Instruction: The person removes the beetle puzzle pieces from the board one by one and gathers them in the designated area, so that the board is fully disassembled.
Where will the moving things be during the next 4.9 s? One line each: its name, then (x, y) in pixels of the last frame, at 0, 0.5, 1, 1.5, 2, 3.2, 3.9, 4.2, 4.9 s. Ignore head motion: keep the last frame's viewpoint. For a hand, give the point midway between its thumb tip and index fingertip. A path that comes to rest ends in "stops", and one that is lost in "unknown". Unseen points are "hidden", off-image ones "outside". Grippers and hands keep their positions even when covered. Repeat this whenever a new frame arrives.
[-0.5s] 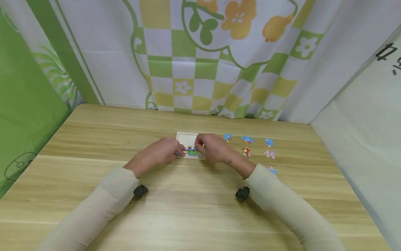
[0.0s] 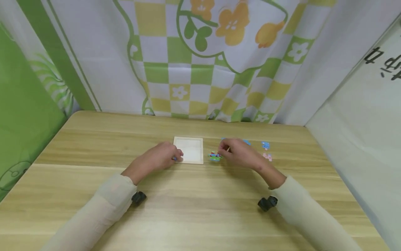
green and purple puzzle piece: (215, 157) (238, 165) (244, 170) stops
left hand: (183, 161) (183, 161) (183, 161) (182, 161) (182, 160) (181, 162) (175, 159) stops
right hand: (222, 152) (244, 161) (249, 166) (249, 165) (242, 162) (186, 156) (187, 156) (187, 156) (187, 152)

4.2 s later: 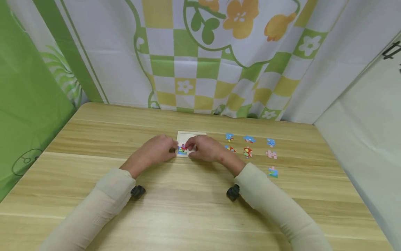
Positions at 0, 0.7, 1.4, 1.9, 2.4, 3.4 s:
blue, green and pink corner puzzle piece: (182, 149) (183, 150) (207, 153) (225, 157) (229, 160) (228, 162)
right hand: (191, 151) (191, 147) (214, 149) (232, 154) (236, 157) (235, 157)

